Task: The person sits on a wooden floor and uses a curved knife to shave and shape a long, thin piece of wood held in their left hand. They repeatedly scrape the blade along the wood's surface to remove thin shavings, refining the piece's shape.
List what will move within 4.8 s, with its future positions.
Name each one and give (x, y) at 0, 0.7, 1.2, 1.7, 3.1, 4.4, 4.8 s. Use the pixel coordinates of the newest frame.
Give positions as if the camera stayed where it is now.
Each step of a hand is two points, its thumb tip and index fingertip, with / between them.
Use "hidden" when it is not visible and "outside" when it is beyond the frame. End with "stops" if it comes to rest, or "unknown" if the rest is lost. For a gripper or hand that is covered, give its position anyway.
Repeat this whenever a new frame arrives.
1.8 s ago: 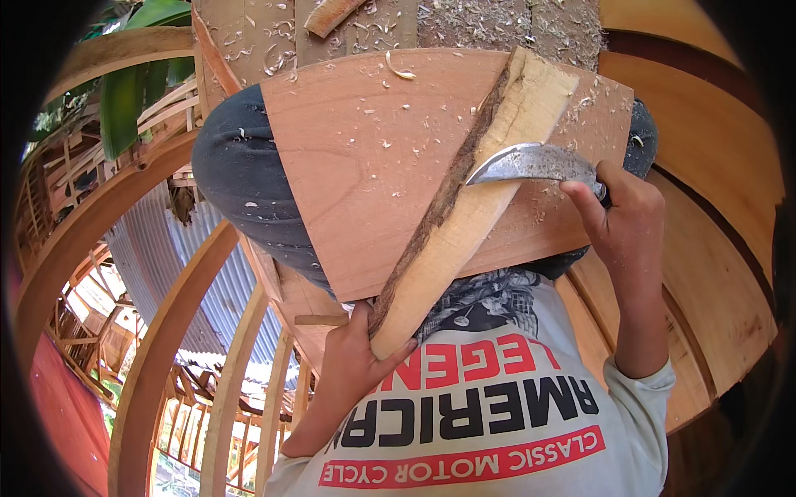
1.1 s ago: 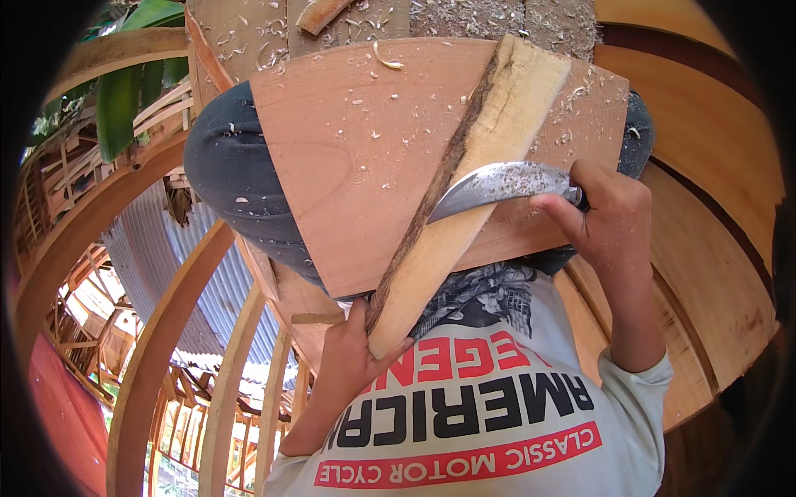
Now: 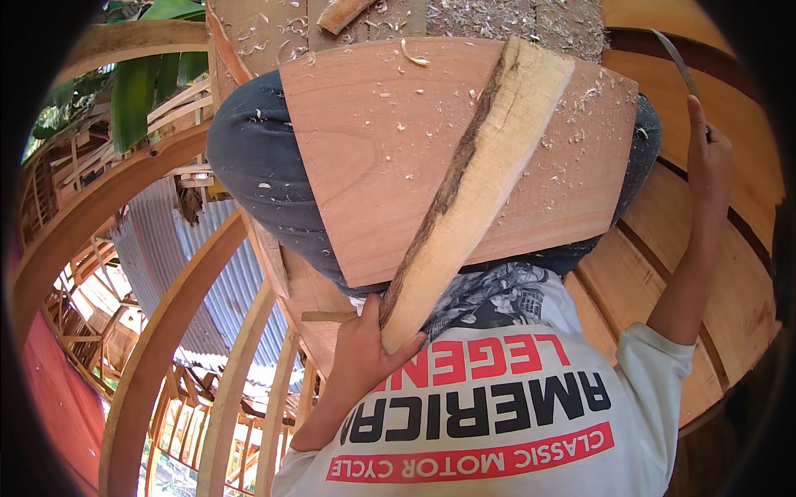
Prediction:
curved knife with wooden handle: (689, 84) (675, 57) (551, 157) (565, 92) (497, 199) (549, 163) (571, 144)
long pale wood piece with bark edge: (476, 193) (473, 192) (472, 187) (451, 174) (455, 180) (464, 194) (470, 195)
left hand: (423, 332)/(387, 298) (418, 333)/(390, 282) (426, 340)/(404, 291) (419, 311)/(404, 273) (417, 318)/(399, 277) (419, 337)/(403, 290) (419, 336)/(403, 288)
right hand: (683, 101)/(695, 146) (667, 69)/(680, 111) (545, 180)/(606, 167) (562, 103)/(607, 109) (509, 212)/(555, 197) (582, 225)/(573, 212) (580, 229)/(574, 212)

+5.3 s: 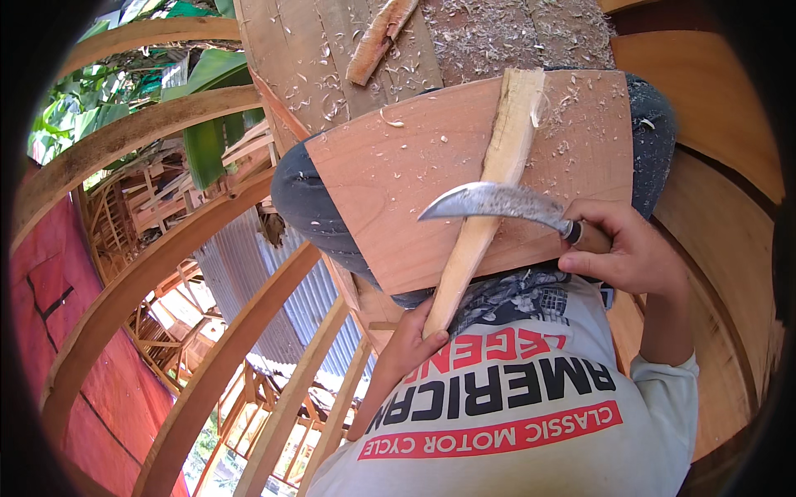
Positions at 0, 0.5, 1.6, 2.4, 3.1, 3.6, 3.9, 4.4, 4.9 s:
curved knife with wooden handle: (522, 205) (626, 94) (576, 114) (562, 183) (569, 201) (607, 146) (683, 83) (576, 199) (590, 177)
long pale wood piece with bark edge: (489, 205) (492, 203) (492, 205) (507, 205) (525, 213) (531, 214) (527, 217) (521, 213) (524, 208)
left hand: (451, 334)/(444, 296) (451, 335)/(447, 297) (454, 338)/(447, 298) (463, 336)/(445, 306) (469, 340)/(438, 312) (470, 333)/(442, 306) (471, 336)/(443, 308) (471, 334)/(443, 309) (477, 331)/(449, 304)
right hand: (561, 265)/(564, 242) (608, 159)/(627, 151) (597, 184)/(604, 158) (596, 249)/(596, 238) (582, 214)/(624, 224) (609, 166)/(659, 189) (672, 110)/(704, 164) (579, 220)/(631, 228) (591, 197)/(644, 198)

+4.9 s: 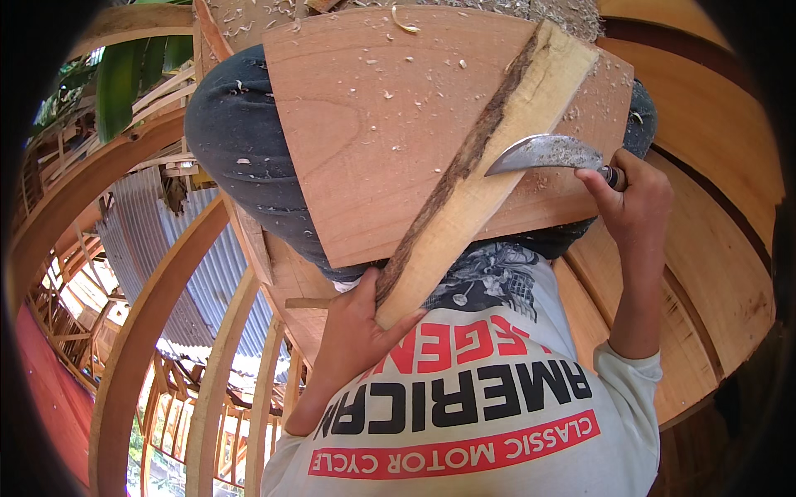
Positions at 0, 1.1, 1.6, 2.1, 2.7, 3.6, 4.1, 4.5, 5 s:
curved knife with wooden handle: (566, 153) (645, 42) (539, 101) (516, 112) (612, 51) (701, 109) (716, 116) (641, 102) (619, 117)
long pale wood piece with bark edge: (483, 174) (462, 165) (453, 157) (441, 157) (397, 155) (620, 158) (612, 133) (618, 119) (565, 134)
left hand: (424, 312)/(386, 279) (418, 313)/(377, 282) (412, 307)/(373, 278) (407, 308)/(372, 271) (390, 333)/(380, 311) (543, 351)/(554, 286) (569, 223)/(549, 230) (568, 223)/(535, 216) (505, 254)/(488, 260)
right hand: (569, 172)/(616, 183) (643, 61)/(661, 110) (552, 115)/(601, 137) (536, 123)/(592, 138) (622, 77)/(630, 118) (674, 132)/(651, 105) (694, 134)/(660, 124) (655, 119)/(647, 135) (647, 130)/(642, 144)

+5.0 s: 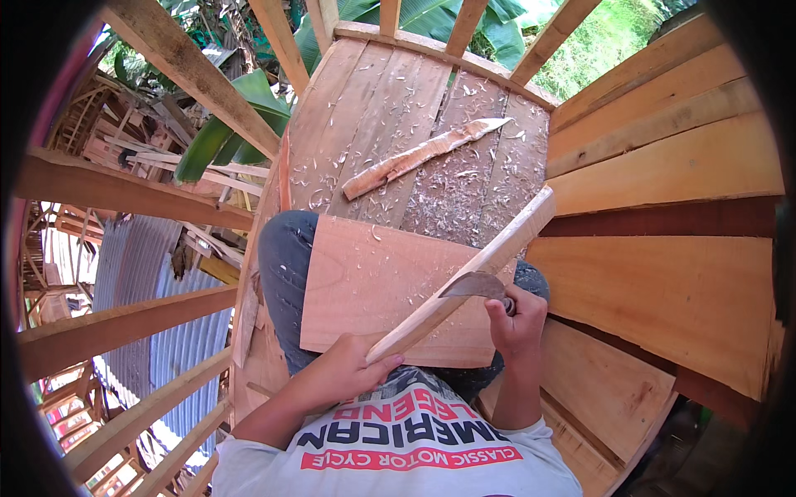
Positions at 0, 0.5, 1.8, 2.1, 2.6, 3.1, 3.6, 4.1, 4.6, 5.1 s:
curved knife with wooden handle: (485, 286) (501, 265) (463, 274) (563, 228) (570, 239) (438, 299) (413, 318) (435, 307) (463, 289) (450, 309)
long pale wood piece with bark edge: (448, 298) (453, 296) (413, 293) (435, 320) (417, 321) (344, 265) (369, 350) (378, 354) (382, 351) (379, 348)
left hand: (397, 363)/(389, 369) (394, 365)/(384, 367) (368, 372)/(365, 363) (373, 382)/(371, 371) (355, 382)/(353, 375) (303, 341)/(303, 345) (320, 400)/(321, 390) (324, 402)/(324, 394) (328, 399)/(327, 394) (328, 396)/(330, 391)
right hand: (494, 289)/(511, 304) (510, 269)/(529, 293) (481, 281)/(506, 296) (551, 243)/(557, 278) (556, 253)/(558, 289) (445, 312)/(462, 319) (425, 332)/(447, 342) (443, 317)/(471, 325) (461, 304)/(492, 315) (462, 314)/(492, 333)

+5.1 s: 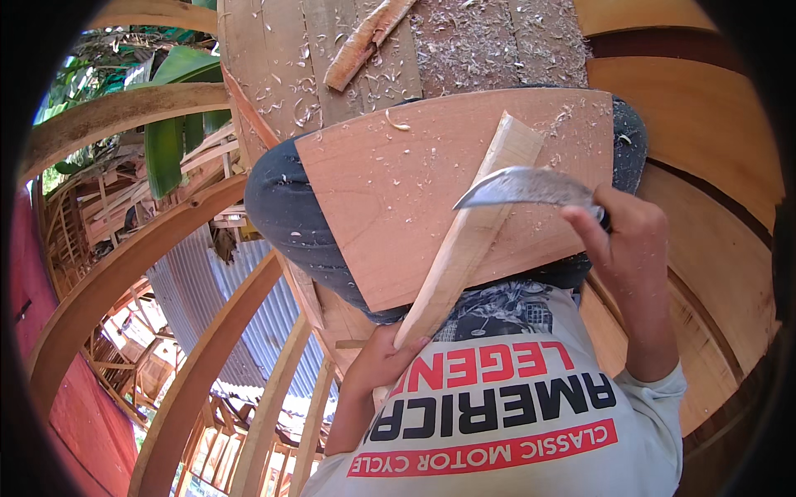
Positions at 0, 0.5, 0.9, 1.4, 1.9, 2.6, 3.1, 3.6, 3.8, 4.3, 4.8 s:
curved knife with wooden handle: (545, 188) (517, 180) (605, 95) (605, 87) (538, 163) (546, 140) (510, 158) (622, 58) (543, 120) (634, 114) (653, 128)
long pale wood piece with bark edge: (463, 251) (467, 249) (470, 248) (480, 252) (482, 251) (482, 249) (467, 236) (453, 244) (457, 252) (543, 64) (648, 57)
left hand: (426, 337)/(426, 325) (430, 339)/(429, 326) (427, 343)/(425, 329) (431, 346)/(429, 330) (430, 348)/(429, 329) (431, 344)/(428, 323) (428, 336)/(425, 317) (437, 337)/(428, 323) (442, 339)/(431, 324) (492, 266)/(426, 236) (613, 196)/(509, 110)
right hand: (569, 196)/(607, 209) (527, 197)/(575, 189) (611, 135)/(641, 168) (603, 115)/(640, 144) (540, 190)/(591, 185) (552, 158)/(600, 157) (527, 174)/(571, 175) (615, 88)/(628, 118) (580, 141)/(594, 155) (640, 143)/(615, 179) (635, 150)/(623, 180)

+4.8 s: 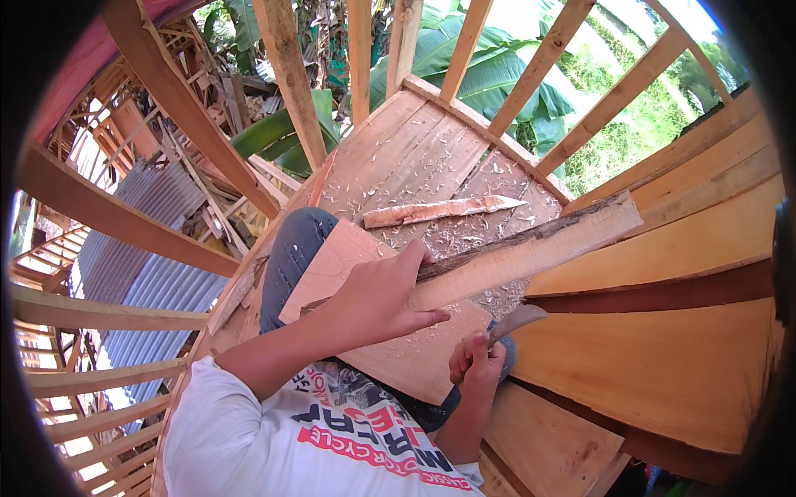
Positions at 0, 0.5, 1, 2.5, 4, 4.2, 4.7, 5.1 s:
curved knife with wooden handle: (504, 327) (521, 297) (520, 291) (465, 323) (386, 355) (433, 332) (393, 352) (417, 344)
long pale wood piece with bark edge: (491, 265) (496, 275) (463, 278) (481, 255) (414, 315) (411, 325) stops
left hand: (444, 318)/(420, 262) (436, 325)/(433, 273) (392, 324)/(389, 262) (393, 363)/(410, 343) (333, 386)/(350, 385) (328, 393)/(347, 390) stops
right hand: (483, 331)/(472, 354) (493, 298)/(480, 298) (500, 281)/(488, 294) (467, 331)/(427, 345) (383, 362)/(412, 377) (431, 341)/(455, 363) (386, 357)/(419, 370) (424, 342)/(455, 360)

